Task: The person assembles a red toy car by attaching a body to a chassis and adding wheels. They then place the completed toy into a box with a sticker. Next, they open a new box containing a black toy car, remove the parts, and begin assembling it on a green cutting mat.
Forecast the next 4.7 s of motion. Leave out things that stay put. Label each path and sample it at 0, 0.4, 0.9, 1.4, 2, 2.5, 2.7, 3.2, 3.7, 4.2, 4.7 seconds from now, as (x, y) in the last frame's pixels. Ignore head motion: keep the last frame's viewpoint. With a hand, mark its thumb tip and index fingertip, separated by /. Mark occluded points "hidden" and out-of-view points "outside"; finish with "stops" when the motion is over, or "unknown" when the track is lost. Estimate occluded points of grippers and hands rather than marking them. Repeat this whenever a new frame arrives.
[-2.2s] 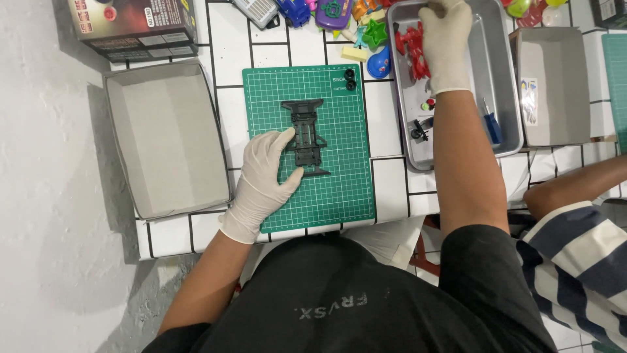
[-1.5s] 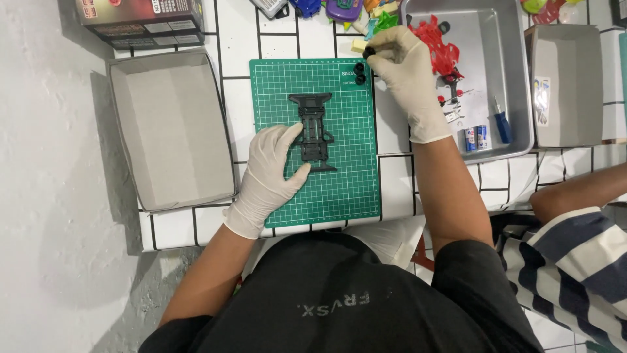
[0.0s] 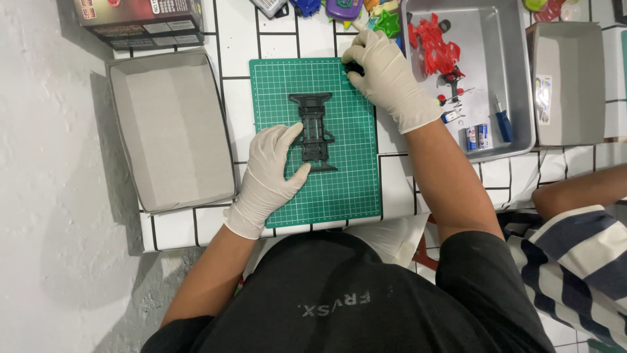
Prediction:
black wheel rim: (425, 129) (425, 129) (425, 129) (425, 129) (428, 129) (441, 107) (393, 103) (354, 90) (352, 83) stops
red toy car body: (435, 46) (435, 46) (438, 40) (493, 41) (484, 53) stops
right hand: (351, 74)/(347, 59) (448, 38)/(442, 39) (442, 68)/(450, 59) (497, 68)/(501, 61) (429, 138)/(424, 122) (433, 112)/(434, 95) (389, 109)/(393, 98) (351, 105)/(359, 94) (354, 103)/(352, 91) (352, 102)/(350, 85) (362, 103)/(362, 93)

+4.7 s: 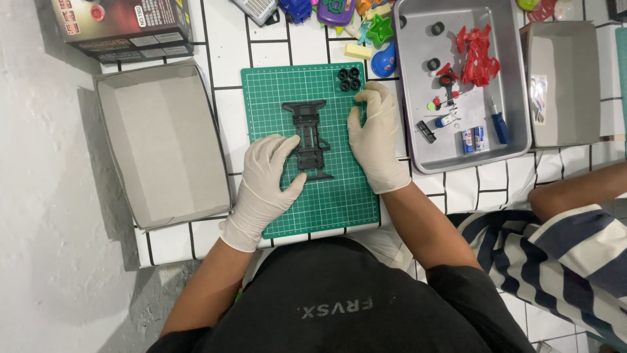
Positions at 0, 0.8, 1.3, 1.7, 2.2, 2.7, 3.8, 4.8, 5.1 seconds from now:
black rubber tire: (433, 64) (433, 64) (433, 64) (433, 64) (434, 53) (435, 40) (328, 73) (330, 76) hidden
black rubber tire: (445, 80) (445, 80) (445, 80) (445, 80) (449, 79) (459, 83) (332, 92) stops
left hand: (303, 175)/(299, 137) (304, 173)/(300, 137) (304, 173)/(299, 138) (332, 165)/(329, 131) (417, 70)/(433, 56) (424, 41)/(436, 32) (318, 70)/(324, 66) (318, 68)/(325, 69) (351, 45)/(353, 41)
right hand: (357, 110)/(357, 100) (354, 106)/(353, 94) (356, 116)/(354, 99) (460, 115)/(467, 98) (450, 88)/(448, 80) (464, 91)/(464, 82) (336, 98)/(337, 88) (343, 98)/(342, 94) (451, 69)/(449, 46)

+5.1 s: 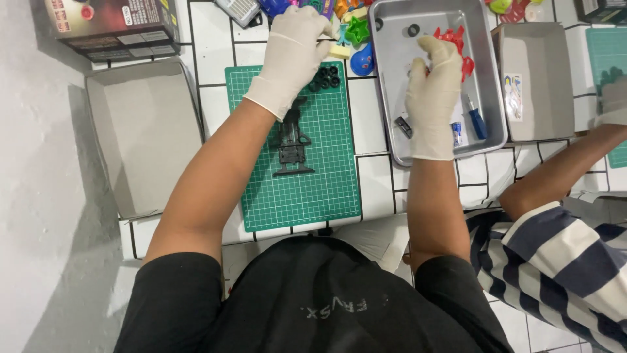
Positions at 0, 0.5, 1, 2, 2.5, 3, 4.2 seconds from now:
black rubber tire: (412, 30) (412, 31) (413, 27) (302, 86) stops
black rubber tire: (378, 24) hidden hidden (300, 70) stops
left hand: (328, 41)/(330, 38) (376, 22)/(382, 8) (365, 10)/(371, 14) (295, 66)/(301, 62) (295, 68)/(305, 66) (299, 84)/(303, 66) (297, 77)/(304, 65)
right hand: (422, 61)/(419, 40) (420, 39)/(413, 30) (416, 32)/(414, 30) (314, 88)/(309, 79) (311, 94)/(302, 88) (326, 93)/(326, 67) (317, 92)/(320, 67)

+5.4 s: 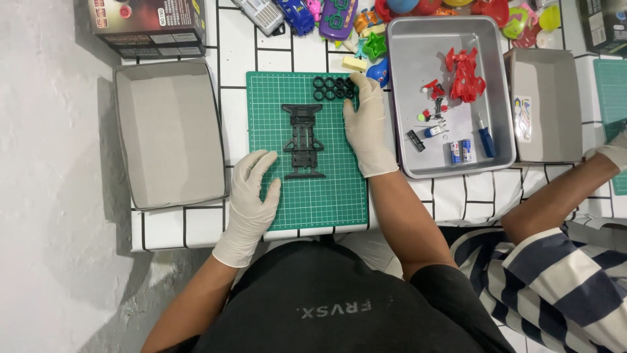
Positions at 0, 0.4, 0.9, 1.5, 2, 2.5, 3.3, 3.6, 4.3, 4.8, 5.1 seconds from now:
red toy car body: (464, 76) (464, 76) (464, 76) (464, 76) (465, 65) (464, 62) (507, 72) (380, 125) (334, 139) (330, 143) (329, 141)
left hand: (276, 177)/(274, 151) (276, 176)/(276, 149) (276, 175)/(276, 150) (279, 173)/(280, 153) (283, 173)/(285, 153) (295, 181)/(300, 159) (289, 177)/(294, 162) stops
right hand: (348, 101)/(353, 75) (348, 99)/(352, 72) (349, 100)/(353, 72) (442, 94)/(446, 83) (460, 88)/(454, 77) (462, 89)/(456, 80) (516, 98)/(521, 88) (399, 137)/(393, 123) (339, 176)/(342, 143) (333, 177)/(334, 148) (334, 175)/(335, 147)

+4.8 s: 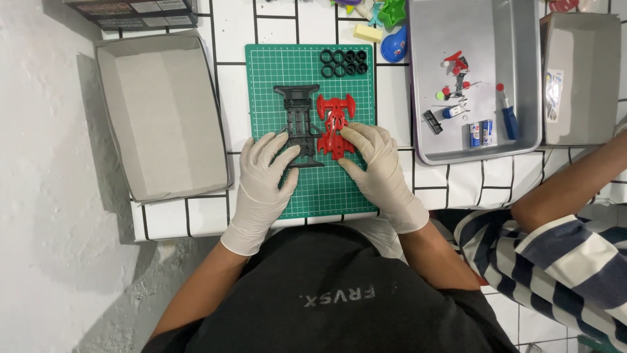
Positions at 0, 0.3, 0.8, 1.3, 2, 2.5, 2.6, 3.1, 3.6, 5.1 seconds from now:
small red spoiler: (455, 58) (455, 58) (455, 58) (455, 53) (357, 117) stops
narrow black plastic brace: (458, 84) (458, 84) (458, 84) (458, 84) (458, 84) (458, 84) (458, 84) (460, 86) (484, 68) (287, 63)
right hand: (339, 162)/(341, 132) (340, 161)/(342, 131) (437, 108)/(447, 85) (471, 66)/(470, 69) (365, 133)/(373, 128) (363, 136)/(366, 130) (379, 130)/(382, 124) (466, 74)/(460, 72) (496, 73)/(498, 64) (447, 91)/(440, 89)

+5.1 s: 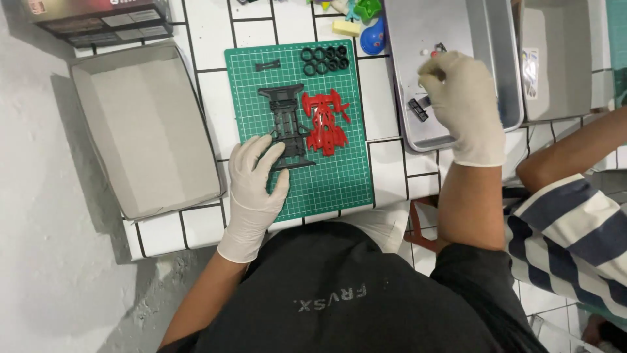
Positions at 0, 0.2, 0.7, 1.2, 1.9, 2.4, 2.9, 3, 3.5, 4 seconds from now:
black rectangular plastic cover: (417, 110) (418, 109) (364, 71) (278, 77) stops
small black plastic clip: (440, 47) (440, 47) (440, 47) (440, 47) (440, 47) (440, 42) (314, 58) (297, 60) (283, 61) (285, 63)
right hand: (427, 78)/(420, 76) (431, 114)/(429, 110) (378, 67)/(376, 71) (289, 66)/(293, 67) (451, 34)/(443, 29) (441, 40)/(437, 32) (317, 64)/(315, 55) (301, 61)/(298, 57) (289, 60)/(289, 53) (442, 71)/(433, 70)

